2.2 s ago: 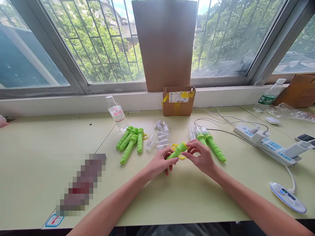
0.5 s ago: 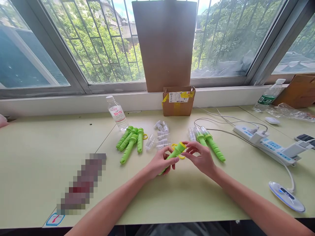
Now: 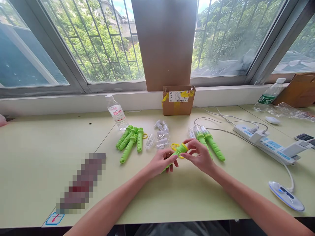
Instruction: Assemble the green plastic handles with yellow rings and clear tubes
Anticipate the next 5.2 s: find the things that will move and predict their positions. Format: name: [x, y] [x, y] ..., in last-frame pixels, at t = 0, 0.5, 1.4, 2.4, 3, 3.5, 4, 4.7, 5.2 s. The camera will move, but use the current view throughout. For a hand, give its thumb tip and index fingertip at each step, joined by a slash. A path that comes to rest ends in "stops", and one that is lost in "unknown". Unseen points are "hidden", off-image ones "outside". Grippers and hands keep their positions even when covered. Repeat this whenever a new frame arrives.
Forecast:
left hand: [179, 155]/[179, 159] [181, 161]/[176, 157] [178, 155]/[178, 158] [180, 160]/[173, 157] [178, 157]/[177, 160] [178, 156]/[178, 157] [180, 159]/[173, 157] [179, 158]/[174, 156] [177, 152]/[178, 160]

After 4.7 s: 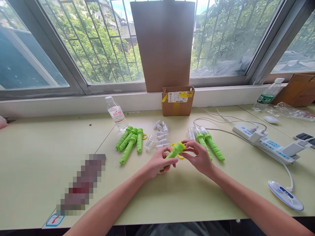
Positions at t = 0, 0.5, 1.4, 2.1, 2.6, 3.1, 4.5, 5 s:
left hand: [179, 158]/[174, 156] [177, 153]/[178, 160] [177, 153]/[177, 159] [177, 153]/[177, 159] [176, 154]/[177, 158] [179, 158]/[172, 158] [176, 152]/[176, 161] [178, 155]/[175, 157]

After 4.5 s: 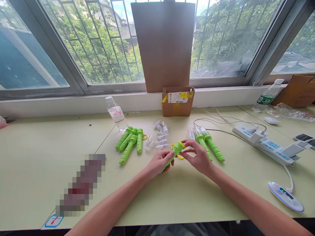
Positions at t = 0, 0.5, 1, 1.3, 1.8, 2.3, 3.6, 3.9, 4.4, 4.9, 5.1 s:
left hand: [176, 152]/[176, 161] [178, 156]/[175, 157] [176, 153]/[176, 158] [180, 159]/[173, 157] [176, 153]/[177, 161] [179, 158]/[174, 159] [177, 155]/[179, 160] [179, 158]/[176, 158] [176, 153]/[178, 158] stops

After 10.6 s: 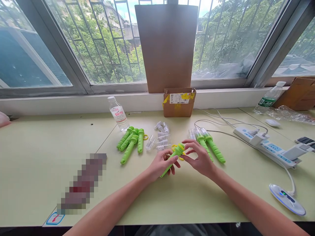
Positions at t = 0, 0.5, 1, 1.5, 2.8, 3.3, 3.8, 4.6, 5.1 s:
green ribbed plastic handle: [172, 157] [173, 159] [172, 159] [173, 157] [175, 151] [175, 151] [174, 152] [174, 153] [175, 149]
yellow plastic ring: [182, 147] [182, 148] [181, 148] [181, 147] [185, 145] [185, 145] [185, 145] [185, 146] [187, 141]
left hand: [179, 156]/[178, 158] [178, 154]/[178, 161] [180, 158]/[176, 159] [177, 154]/[179, 159] [174, 157]/[173, 153] [175, 156]/[172, 155] [176, 154]/[172, 156] [174, 151]/[171, 156] [177, 153]/[174, 153]
right hand: [182, 156]/[184, 151] [182, 155]/[184, 152] [183, 154]/[184, 152] [183, 154]/[183, 152] [183, 152]/[186, 148] [183, 152]/[186, 148] [183, 153]/[186, 148] [183, 152]/[187, 149] [186, 150]/[189, 147]

